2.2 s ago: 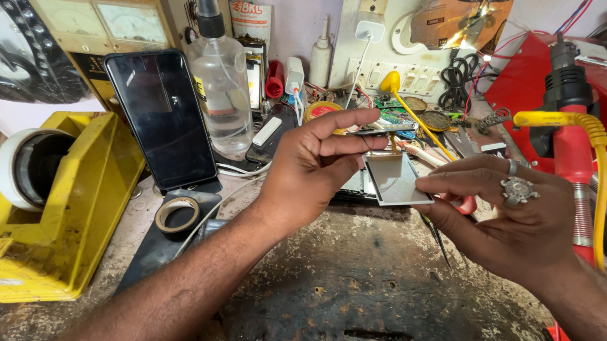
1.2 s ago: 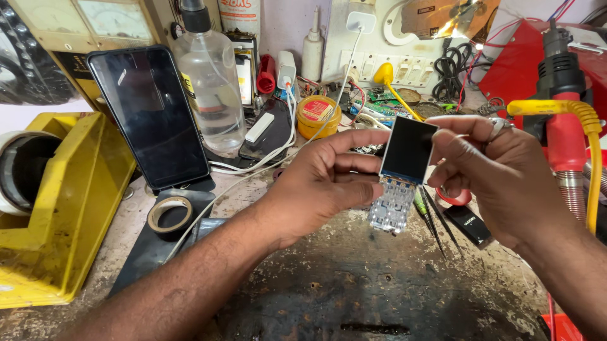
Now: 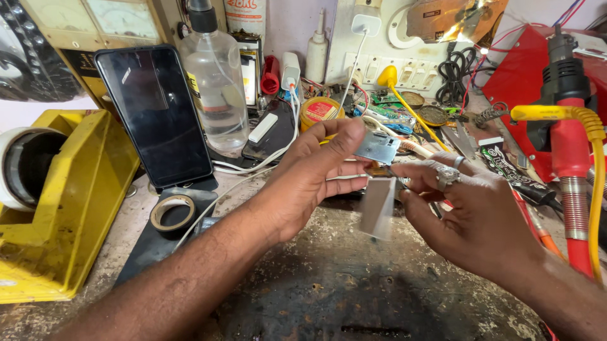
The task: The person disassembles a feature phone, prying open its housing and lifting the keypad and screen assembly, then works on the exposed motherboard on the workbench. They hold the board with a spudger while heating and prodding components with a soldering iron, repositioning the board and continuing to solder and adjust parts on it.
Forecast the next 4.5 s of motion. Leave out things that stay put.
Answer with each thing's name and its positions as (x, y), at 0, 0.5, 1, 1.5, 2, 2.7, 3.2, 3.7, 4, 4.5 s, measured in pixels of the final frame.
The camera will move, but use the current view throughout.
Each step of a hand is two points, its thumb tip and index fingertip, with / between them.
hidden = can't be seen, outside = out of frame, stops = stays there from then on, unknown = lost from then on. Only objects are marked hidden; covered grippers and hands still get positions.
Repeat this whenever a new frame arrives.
blue phone motherboard with attached screen: (378, 170) (378, 172) (377, 191) (401, 194) (385, 201) (375, 245) (374, 252) (376, 252) (371, 250) (371, 250)
black tweezers: (435, 236) (435, 236) (435, 236) (435, 236) (435, 236) (435, 236) (435, 236) (435, 236) (435, 236) (433, 207)
left hand: (351, 128)/(360, 131) (360, 156)/(348, 102) (346, 201)/(345, 186) (381, 172)/(390, 199) (363, 240)/(348, 206) (338, 274)/(348, 238) (338, 270)/(356, 236) (343, 272)/(361, 223) (365, 212)/(356, 202) (366, 195)/(361, 189)
right hand: (406, 197)/(398, 168) (416, 199)/(398, 181) (416, 189)/(405, 187) (429, 186)/(424, 182) (419, 225)/(412, 208) (402, 279)/(380, 234) (404, 280)/(383, 244) (438, 161)/(447, 163) (451, 206)/(467, 206) (447, 236)/(455, 213)

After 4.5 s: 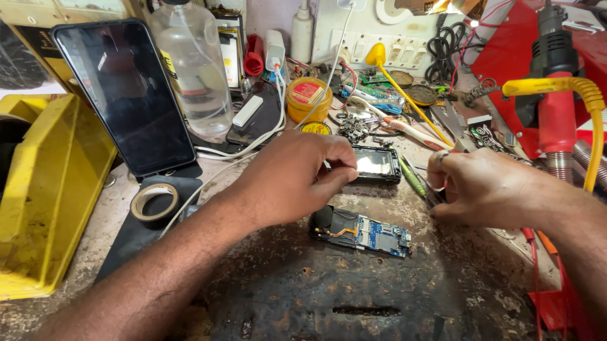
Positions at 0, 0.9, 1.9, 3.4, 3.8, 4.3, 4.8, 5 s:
black tweezers: (424, 186) (335, 122) (295, 129) (316, 148) (323, 156) (344, 158) (356, 163) (359, 163)
yellow soldering iron: (516, 88) (516, 88) (538, 66) (486, 159) (471, 164) (461, 167) stops
left hand: (356, 177)/(351, 170) (353, 143)/(352, 140) (368, 159)/(359, 142) (361, 191)/(352, 172) (360, 198)/(353, 181) (358, 199)/(351, 181) (359, 203)/(352, 189) (359, 204)/(351, 188)
right hand: (436, 216)/(445, 192) (474, 103)/(498, 83) (543, 71)/(544, 67) (529, 142)/(527, 153) (517, 146)/(514, 155) (504, 157)/(506, 157) (499, 155)/(499, 161) (496, 161)/(498, 159)

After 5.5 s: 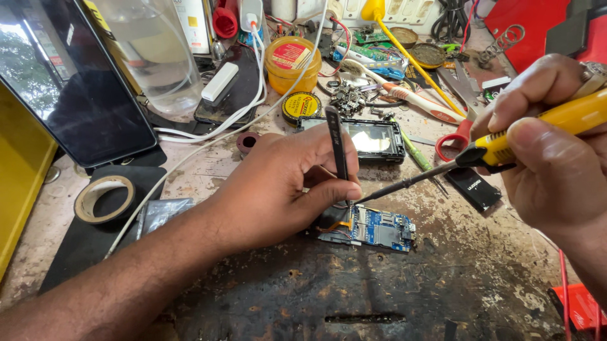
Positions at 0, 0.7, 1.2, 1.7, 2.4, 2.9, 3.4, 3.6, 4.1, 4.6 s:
black tweezers: (340, 154) (342, 154) (351, 163) (342, 156) (346, 169) (347, 169) (332, 149) (329, 139) (339, 144) (341, 158)
yellow soldering iron: (491, 151) (490, 149) (502, 140) (509, 141) (493, 151) (488, 152) (505, 137) (515, 133) (530, 126) (528, 127)
left hand: (355, 192)/(343, 174) (359, 192)/(345, 172) (363, 195)/(348, 175) (359, 194)/(345, 171) (358, 203)/(348, 178) (359, 199)/(346, 177) (348, 173)/(331, 155) (343, 171)/(326, 150) (356, 189)/(343, 165) (355, 194)/(343, 171)
right hand: (525, 125)/(525, 125) (523, 120)/(518, 130) (530, 113)/(525, 120) (545, 112)/(538, 123) (524, 119)/(528, 133) (519, 120)/(516, 132) (536, 111)/(531, 124) (556, 101)/(542, 118) (580, 99)/(550, 122) (578, 104)/(547, 120)

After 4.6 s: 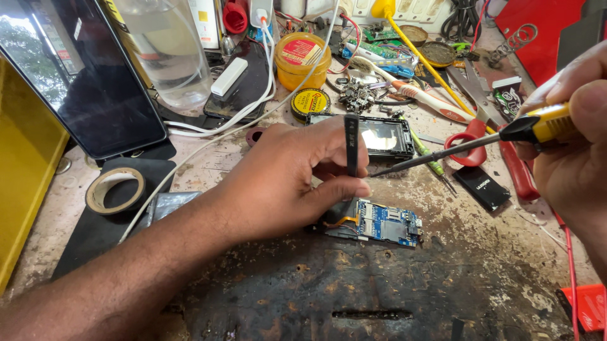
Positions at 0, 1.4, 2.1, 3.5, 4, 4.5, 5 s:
black tweezers: (352, 154) (344, 140) (346, 142) (347, 142) (349, 141) (346, 132) (345, 136)
yellow soldering iron: (540, 127) (509, 145) (509, 148) (503, 151) (506, 155) (511, 151) (560, 123)
left hand: (365, 190)/(353, 167) (361, 173)/(345, 153) (358, 176)/(344, 154) (359, 177)/(342, 152) (359, 177)/(343, 154) (363, 175)/(346, 147) (359, 176)/(344, 158)
right hand: (593, 103)/(560, 120) (543, 117)/(540, 126) (549, 120)/(541, 124) (541, 126)/(538, 133) (545, 125)/(536, 133) (553, 119)/(539, 131) (600, 93)/(570, 114)

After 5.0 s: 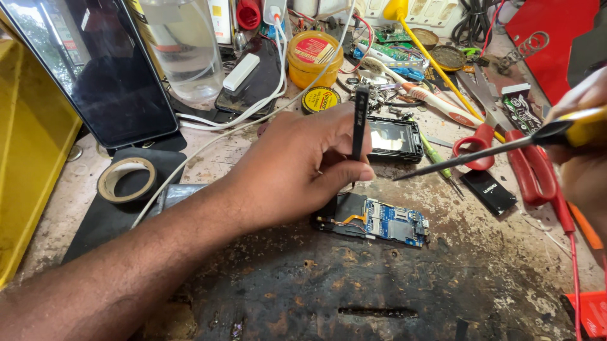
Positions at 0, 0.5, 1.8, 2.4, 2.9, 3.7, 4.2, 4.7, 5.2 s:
black tweezers: (358, 134) (354, 132) (373, 128) (325, 159) (335, 187) (331, 190) (336, 192) (338, 197) (339, 201)
yellow soldering iron: (567, 131) (573, 126) (568, 317) outside outside (528, 205) (516, 204) (512, 207) (511, 207)
left hand: (369, 174)/(355, 156) (362, 166)/(353, 137) (392, 175)/(382, 138) (351, 197)/(343, 174) (357, 225)/(354, 202) (355, 227)/(349, 208) (356, 228)/(350, 209) (358, 232)/(352, 210) (357, 234)/(352, 212)
right hand: outside/(578, 122) (606, 102)/(580, 121) (527, 308)/(526, 312) outside outside (571, 174)/(546, 194) (558, 176)/(539, 198) (553, 182)/(535, 200) (551, 181)/(534, 201)

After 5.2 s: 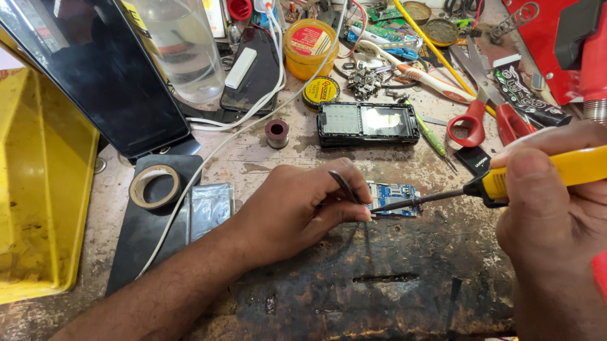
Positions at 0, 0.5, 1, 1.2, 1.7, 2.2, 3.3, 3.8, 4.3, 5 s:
black tweezers: (347, 189) (349, 190) (349, 190) (349, 189) (342, 180) (336, 171) (342, 178) stops
right hand: (531, 161)/(517, 177) (526, 167)/(519, 182) (524, 166)/(519, 179) (523, 172)/(518, 183) (551, 168)/(524, 181) (536, 165)/(521, 176) (518, 168)/(515, 181) (519, 169)/(514, 182) (519, 163)/(513, 175) (528, 163)/(518, 177)

